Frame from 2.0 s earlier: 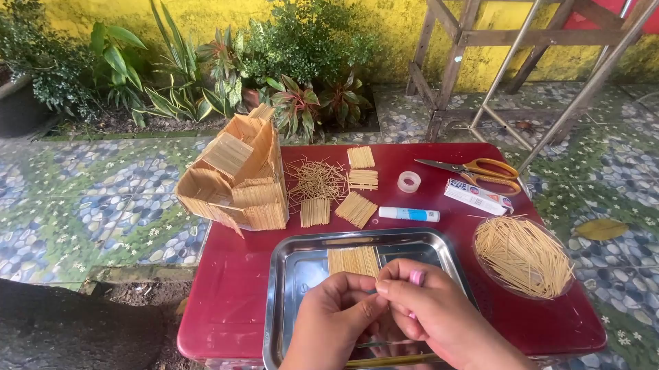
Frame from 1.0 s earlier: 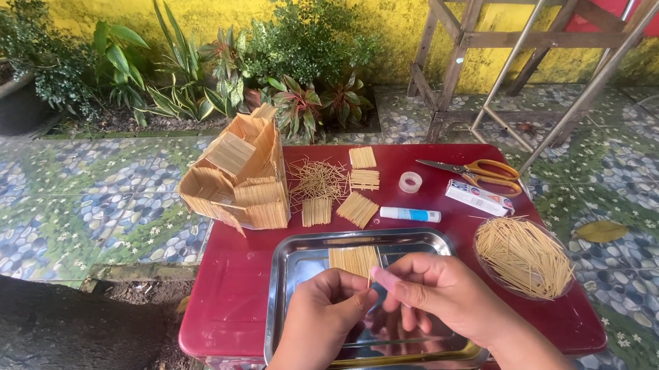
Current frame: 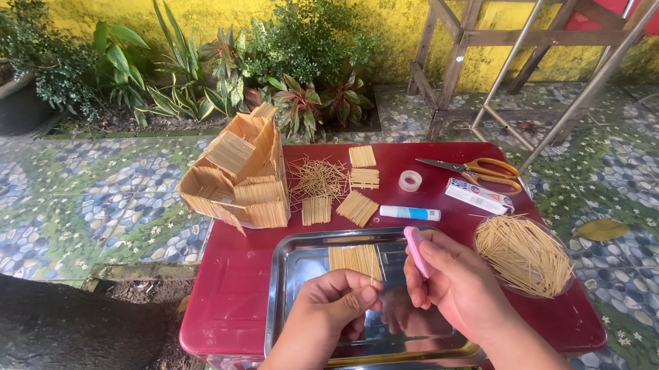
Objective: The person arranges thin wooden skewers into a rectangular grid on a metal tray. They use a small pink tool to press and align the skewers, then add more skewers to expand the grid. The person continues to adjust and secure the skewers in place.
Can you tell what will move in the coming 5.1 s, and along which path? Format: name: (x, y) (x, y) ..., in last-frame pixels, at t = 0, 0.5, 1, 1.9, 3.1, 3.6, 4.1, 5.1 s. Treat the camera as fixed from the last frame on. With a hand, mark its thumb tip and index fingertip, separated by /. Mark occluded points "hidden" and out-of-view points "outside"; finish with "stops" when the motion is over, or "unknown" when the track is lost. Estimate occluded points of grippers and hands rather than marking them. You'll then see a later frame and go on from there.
small pink tool: (416, 250) (410, 255) (397, 251) (380, 282) (381, 270) (392, 258) (378, 288) (399, 295)
thin wooden skewer: (372, 277) (369, 277) (377, 283) (375, 282) (373, 283) (373, 285) (367, 289) (376, 298)
left hand: (375, 288)/(380, 290) (372, 286)/(380, 288) (379, 295)/(376, 303) (376, 294)/(370, 297) (377, 296)/(373, 302) (372, 290)/(375, 303) (371, 293)/(373, 309) (377, 292)/(381, 304)
right hand: (421, 243)/(422, 263) (411, 244)/(406, 263) (396, 254)/(402, 274) (383, 287)/(386, 297) (384, 271)/(388, 286) (393, 261)/(397, 278) (378, 292)/(384, 304) (377, 327)/(370, 271)

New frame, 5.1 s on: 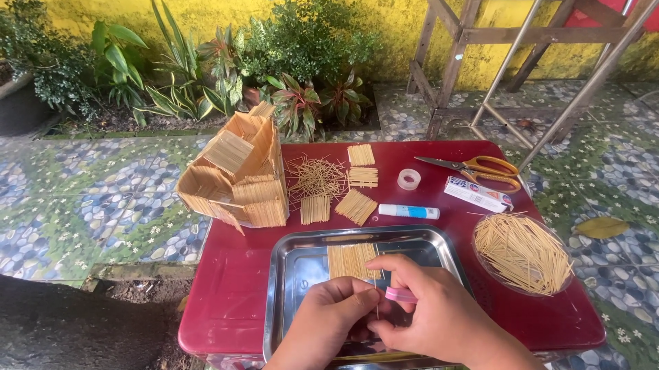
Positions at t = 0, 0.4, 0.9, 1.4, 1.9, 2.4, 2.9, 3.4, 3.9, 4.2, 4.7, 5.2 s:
small pink tool: (399, 295) (398, 295) (411, 287) (410, 291) (351, 172) (498, 191) (522, 251) (537, 243) (423, 262) (409, 270) (386, 293) (397, 256)
thin wooden skewer: hidden hidden hidden hidden hidden hidden hidden hidden (394, 275) (375, 281) (378, 283) (381, 290)
left hand: (377, 291)/(381, 304) (376, 293)/(378, 305) (368, 291)/(369, 305) (369, 292)/(374, 309) (328, 256)/(342, 262) (326, 261)/(341, 258) (335, 267)/(348, 264) (336, 271)/(350, 266) (383, 294)/(377, 277) (381, 297)/(375, 276) (384, 299)/(380, 302) (389, 308)/(381, 309)
right hand: (377, 326)/(370, 270) (381, 324)/(375, 272) (391, 308)/(386, 273) (390, 289)/(386, 283) (349, 178)/(365, 184) (481, 199)/(468, 189) (508, 271)/(514, 274) (512, 248)/(525, 238) (395, 272)/(395, 281) (390, 279)/(379, 286) (384, 294)/(385, 305) (396, 256)/(403, 273)

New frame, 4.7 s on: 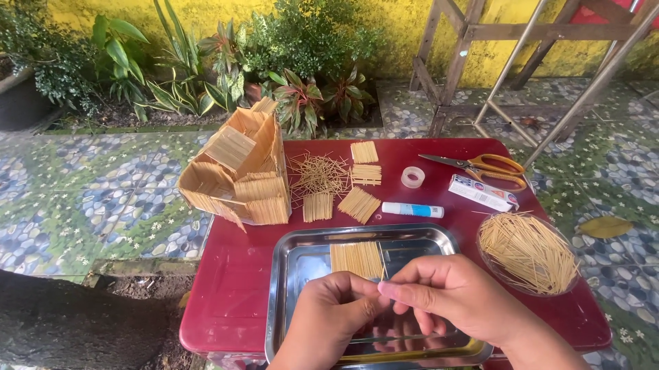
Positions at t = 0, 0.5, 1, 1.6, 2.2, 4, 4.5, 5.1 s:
small pink tool: (390, 291) (402, 253) (400, 259) (396, 281) (407, 250) hidden hidden (453, 243)
left hand: (388, 297)/(384, 300) (393, 306)/(385, 307) (384, 300)/(387, 311) (378, 293)/(380, 308) (371, 287)/(375, 300) unknown
right hand: (388, 292)/(389, 303) (401, 253)/(408, 271) (396, 258)/(410, 279) (391, 283)/(400, 294) (409, 252)/(407, 263) outside outside (448, 239)/(434, 240)

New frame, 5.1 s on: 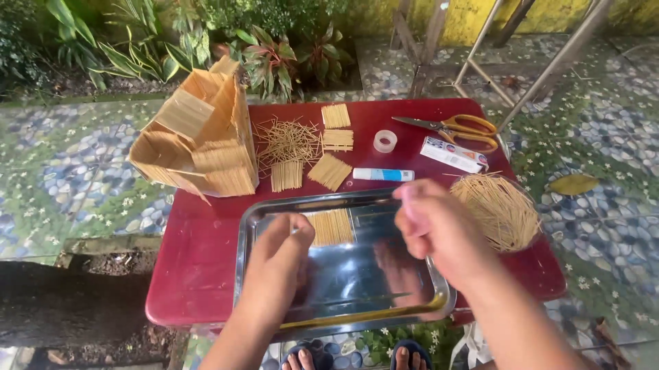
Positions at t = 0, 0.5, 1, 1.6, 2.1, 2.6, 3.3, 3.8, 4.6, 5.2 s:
small pink tool: (411, 203) (405, 209) (417, 201) (416, 204) (417, 205) (391, 209) (353, 246) (351, 238) (349, 247) (364, 238)
thin wooden skewer: hidden hidden (358, 285) hidden hidden hidden (345, 253) (341, 247) (352, 237) (342, 246)
left hand: (307, 233)/(306, 244) (347, 264)/(318, 268) (374, 327)/(337, 293) (340, 313)/(344, 294) (360, 317)/(337, 286) (309, 247)/(324, 253) (345, 257)/(351, 257) (339, 254)/(341, 260) (344, 254)/(344, 264) (338, 250)/(338, 261)
right hand: (406, 199)/(393, 201) (392, 222)/(381, 216) (405, 211)/(396, 204) (402, 214)/(396, 208) (403, 215)/(396, 209) (385, 212)/(385, 234) (348, 246)/(366, 271) (345, 239)/(357, 266) (345, 247)/(359, 269) (360, 245)/(343, 234)

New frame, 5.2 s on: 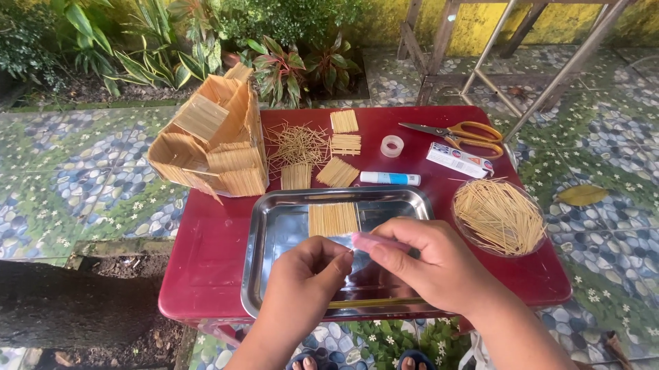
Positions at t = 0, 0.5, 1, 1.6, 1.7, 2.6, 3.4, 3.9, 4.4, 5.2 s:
small pink tool: (375, 244) (365, 255) (366, 257) (377, 216) (377, 222) (396, 222) (382, 254) stops
left hand: (347, 256)/(347, 267) (348, 254)/(343, 264) (363, 268)/(360, 271) (355, 262)/(354, 269) (354, 259)/(354, 266) (352, 256)/(351, 269) (353, 258)/(359, 266) stops
right hand: (371, 250)/(353, 239) (360, 261)/(345, 263) (361, 258)/(372, 280) (373, 223)/(394, 253) (377, 228)/(394, 256) (389, 223)/(390, 234) (355, 285)/(352, 226) (353, 286)/(351, 231) (356, 284)/(351, 232) (353, 290)/(350, 228)

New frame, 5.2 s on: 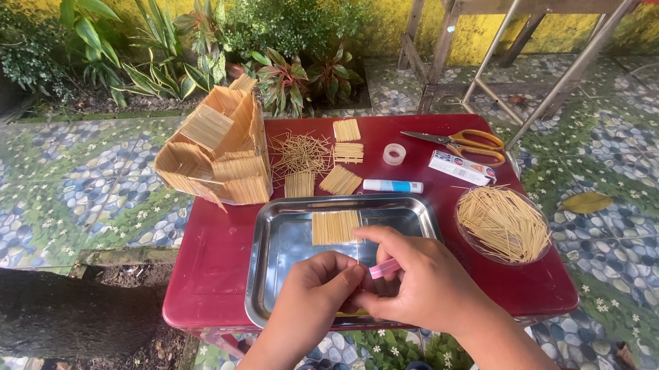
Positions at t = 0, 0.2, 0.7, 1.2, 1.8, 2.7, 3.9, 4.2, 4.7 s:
small pink tool: (384, 268) (406, 247) (398, 280) (392, 269) (392, 269) (392, 269) hidden hidden hidden
thin wooden skewer: (358, 258) (359, 256) (364, 254) (371, 243) (363, 210) hidden hidden hidden hidden
left hand: (361, 268)/(362, 281) (357, 267)/(359, 273) (355, 271)/(359, 273) (364, 247)/(367, 246) (341, 224)/(343, 210) (345, 249)/(361, 221) stops
right hand: (358, 300)/(354, 237) (380, 256)/(372, 244) (396, 282)/(392, 267) (377, 251)/(373, 248) (384, 215)/(378, 211) (369, 234)/(377, 241) (374, 245)/(380, 247) stops

